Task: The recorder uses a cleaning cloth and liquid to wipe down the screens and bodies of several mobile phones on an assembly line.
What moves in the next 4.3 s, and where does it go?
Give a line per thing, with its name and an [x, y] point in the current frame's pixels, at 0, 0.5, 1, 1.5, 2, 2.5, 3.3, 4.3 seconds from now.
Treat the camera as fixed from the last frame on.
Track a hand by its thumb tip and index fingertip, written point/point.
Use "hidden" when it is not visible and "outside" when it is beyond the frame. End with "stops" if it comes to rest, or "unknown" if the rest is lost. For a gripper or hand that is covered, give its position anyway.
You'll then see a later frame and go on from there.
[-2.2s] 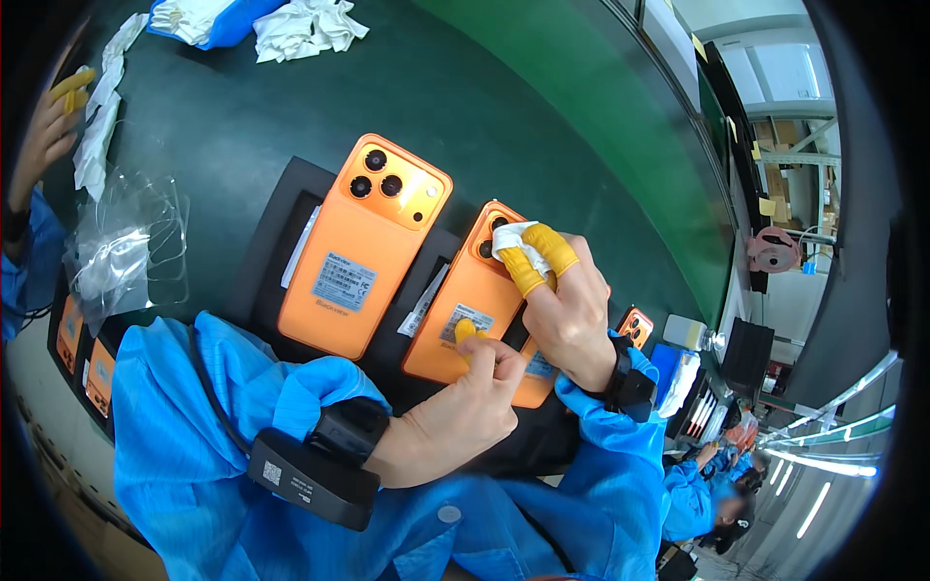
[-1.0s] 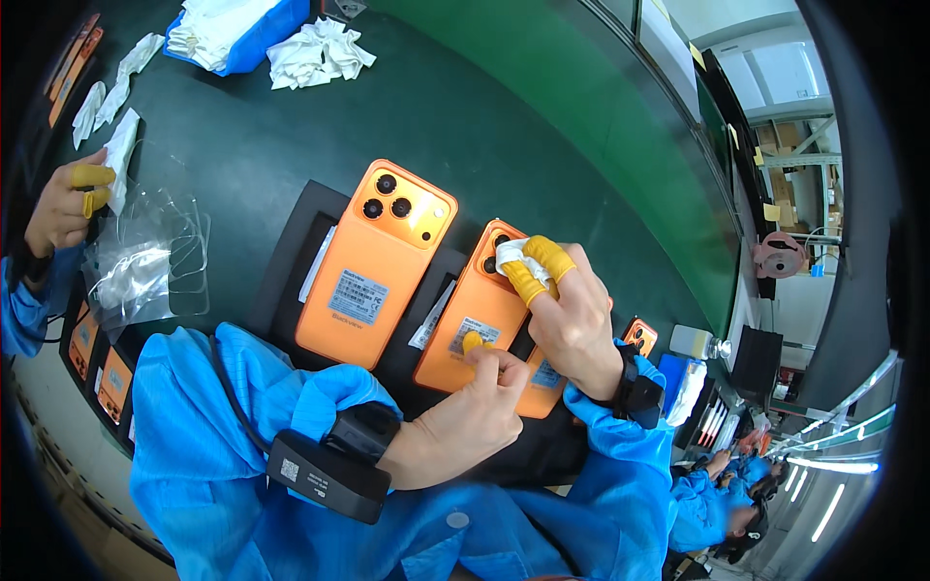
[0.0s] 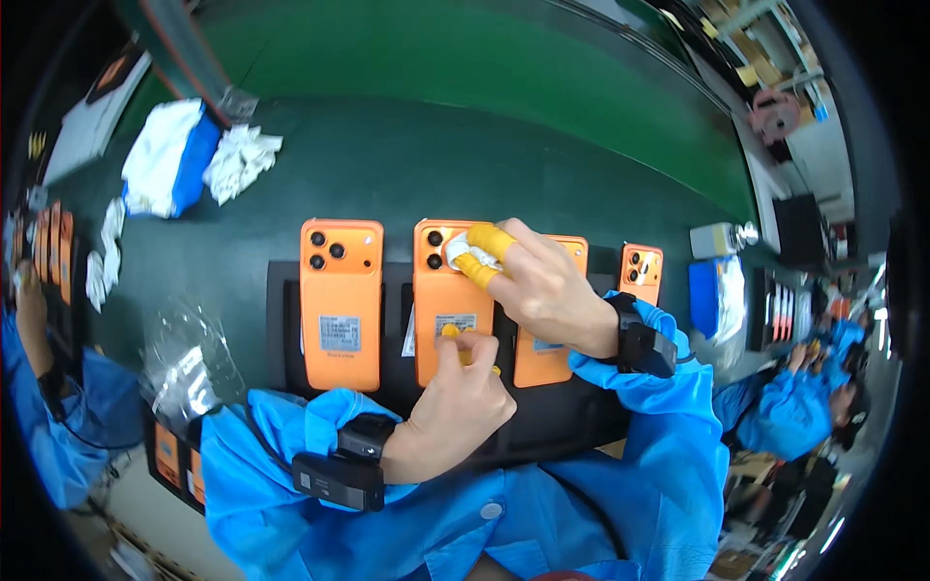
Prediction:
small white cleaning cloth: [464, 251] [741, 233] [738, 224] [461, 249] [458, 246] [459, 250] stops
left hand: [468, 390]/[459, 376] [432, 372]/[422, 364] [459, 372]/[447, 362] [476, 379]/[462, 366] [480, 379]/[464, 369] [477, 381]/[461, 372] [480, 377]/[463, 368] [471, 389]/[456, 375]
right hand: [499, 287]/[491, 263] [740, 256]/[740, 241] [734, 255]/[732, 223] [488, 286]/[462, 260] [487, 288]/[463, 255] [491, 291]/[468, 264] [493, 294]/[470, 265] [490, 301]/[465, 270]

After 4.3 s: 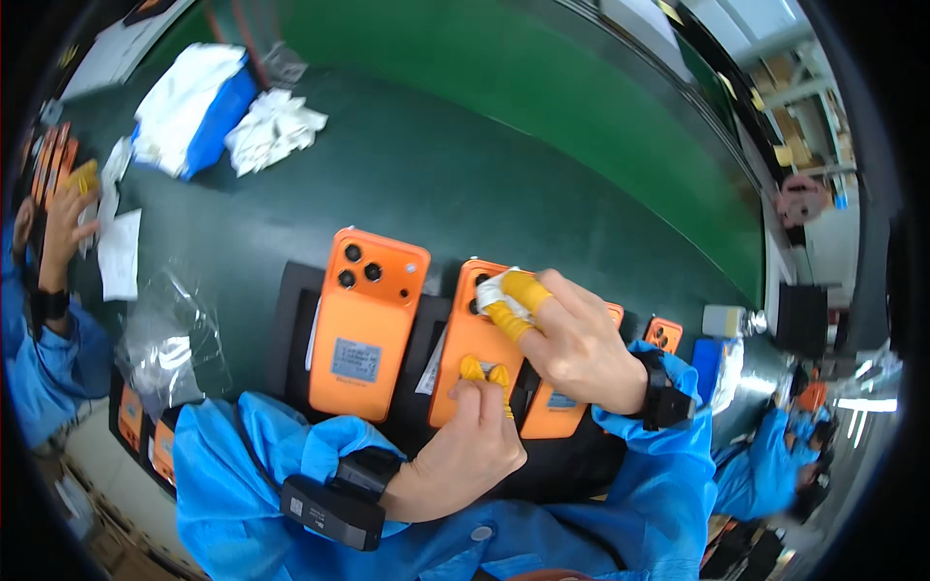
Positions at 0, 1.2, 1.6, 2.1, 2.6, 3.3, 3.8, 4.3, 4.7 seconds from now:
small white cleaning cloth: [496, 293] [750, 311] [562, 288] [502, 285] [498, 282] [504, 290] [490, 286] [483, 281] [489, 285]
left hand: [482, 426]/[469, 411] [445, 412]/[437, 404] [472, 414]/[464, 402] [493, 413]/[476, 407] [493, 417]/[475, 406] [493, 414]/[476, 407] [486, 418]/[472, 406] stops
right hand: [521, 347]/[505, 313] [733, 334]/[741, 312] [578, 325]/[571, 294] [519, 332]/[506, 301] [516, 329]/[509, 299] [521, 338]/[511, 307] [515, 341]/[514, 318] stops

